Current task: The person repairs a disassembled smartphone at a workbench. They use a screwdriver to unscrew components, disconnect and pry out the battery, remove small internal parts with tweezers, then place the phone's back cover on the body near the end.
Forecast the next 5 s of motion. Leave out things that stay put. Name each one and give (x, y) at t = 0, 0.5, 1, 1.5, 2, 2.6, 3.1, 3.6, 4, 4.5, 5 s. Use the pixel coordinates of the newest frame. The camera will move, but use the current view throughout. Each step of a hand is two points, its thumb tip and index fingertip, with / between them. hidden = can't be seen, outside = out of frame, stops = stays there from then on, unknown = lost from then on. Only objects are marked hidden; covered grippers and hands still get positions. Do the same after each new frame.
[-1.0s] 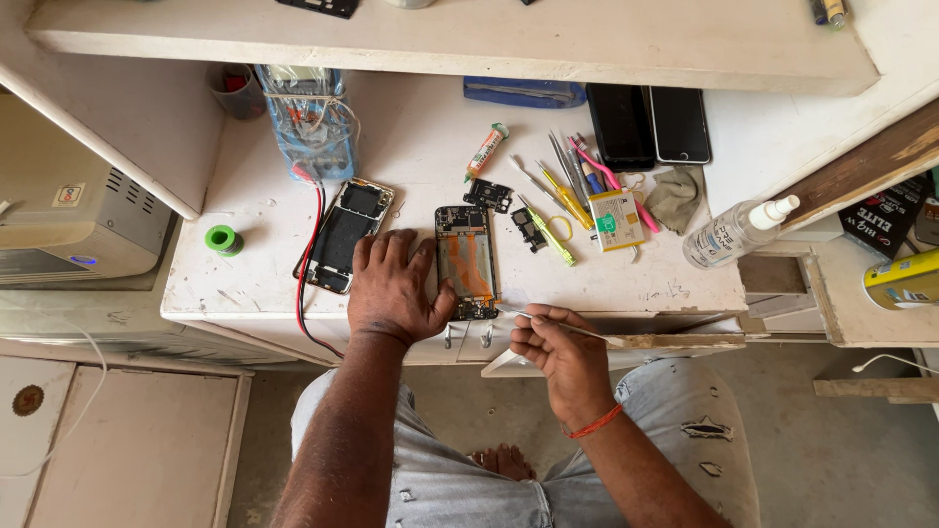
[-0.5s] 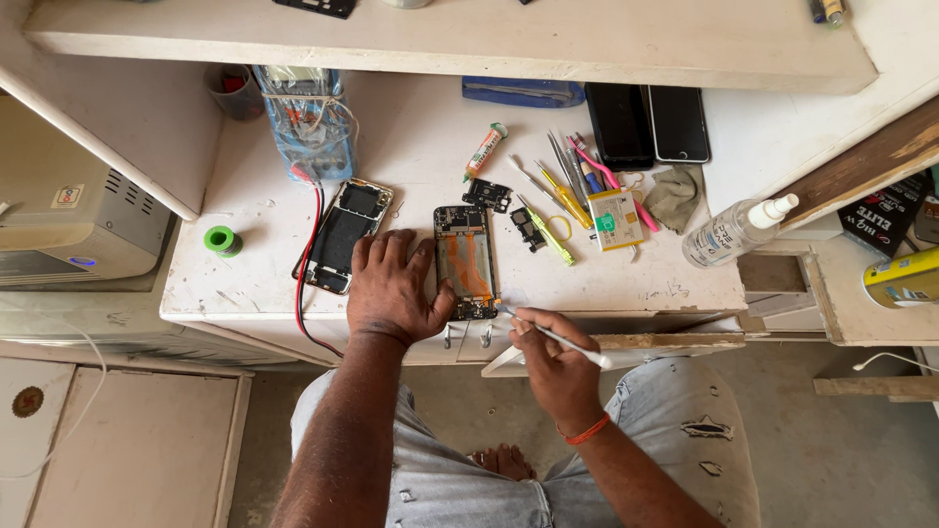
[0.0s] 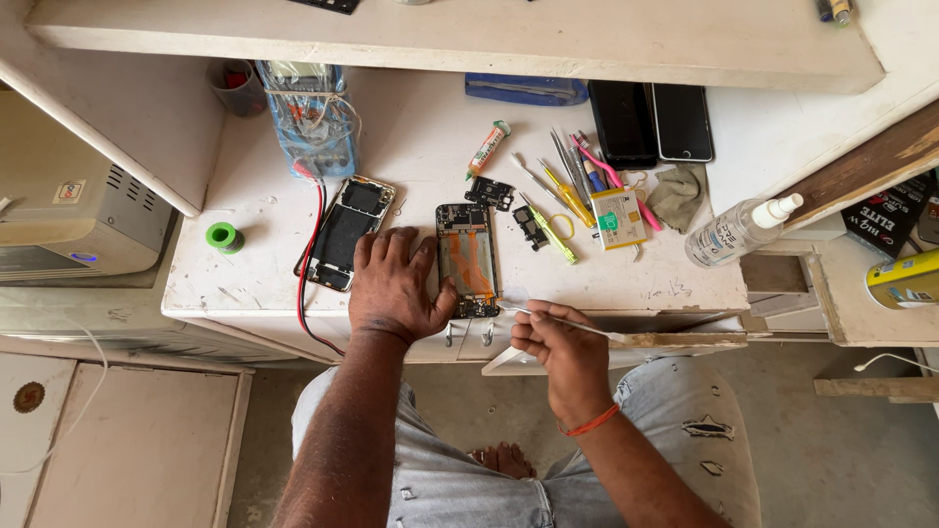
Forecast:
disassembled smartphone body: (468, 260) (468, 260) (468, 260) (468, 260) (468, 260) (468, 260) (467, 240) (462, 253) (462, 263) stops
metal spudger: (562, 321) (564, 319) (559, 322) (559, 323) (584, 314) (519, 307) (532, 270) (542, 257) (549, 247) (558, 235) (542, 253)
left hand: (447, 281)/(427, 236) (445, 282)/(426, 238) (445, 282)/(427, 239) (446, 283)/(428, 241) (445, 282)/(427, 238) (444, 282)/(427, 237) (449, 280)/(421, 227) (446, 261)/(389, 209) (440, 265)/(395, 213) (442, 266)/(407, 219) (443, 268)/(410, 221)
right hand: (540, 317)/(531, 308) (543, 313)/(532, 305) (531, 315)/(525, 305) (530, 316)/(523, 306) (577, 300)/(553, 316) (505, 316)/(489, 326) (491, 282)/(498, 276) (497, 313)/(496, 295) (496, 310)/(506, 288) (569, 258)/(563, 222) (608, 258)/(600, 234)

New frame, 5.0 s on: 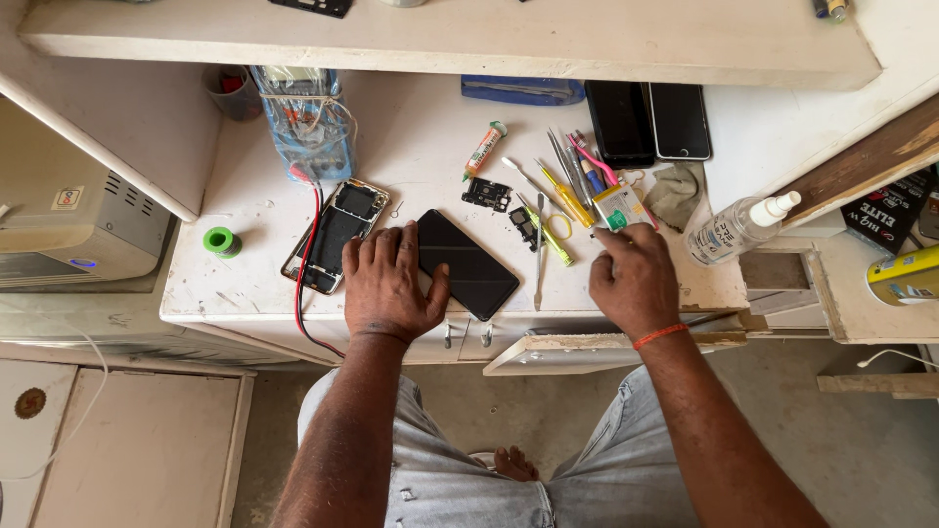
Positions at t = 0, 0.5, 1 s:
right hand: (606, 256)/(598, 232) (591, 309)/(594, 272) (577, 325)/(590, 276)

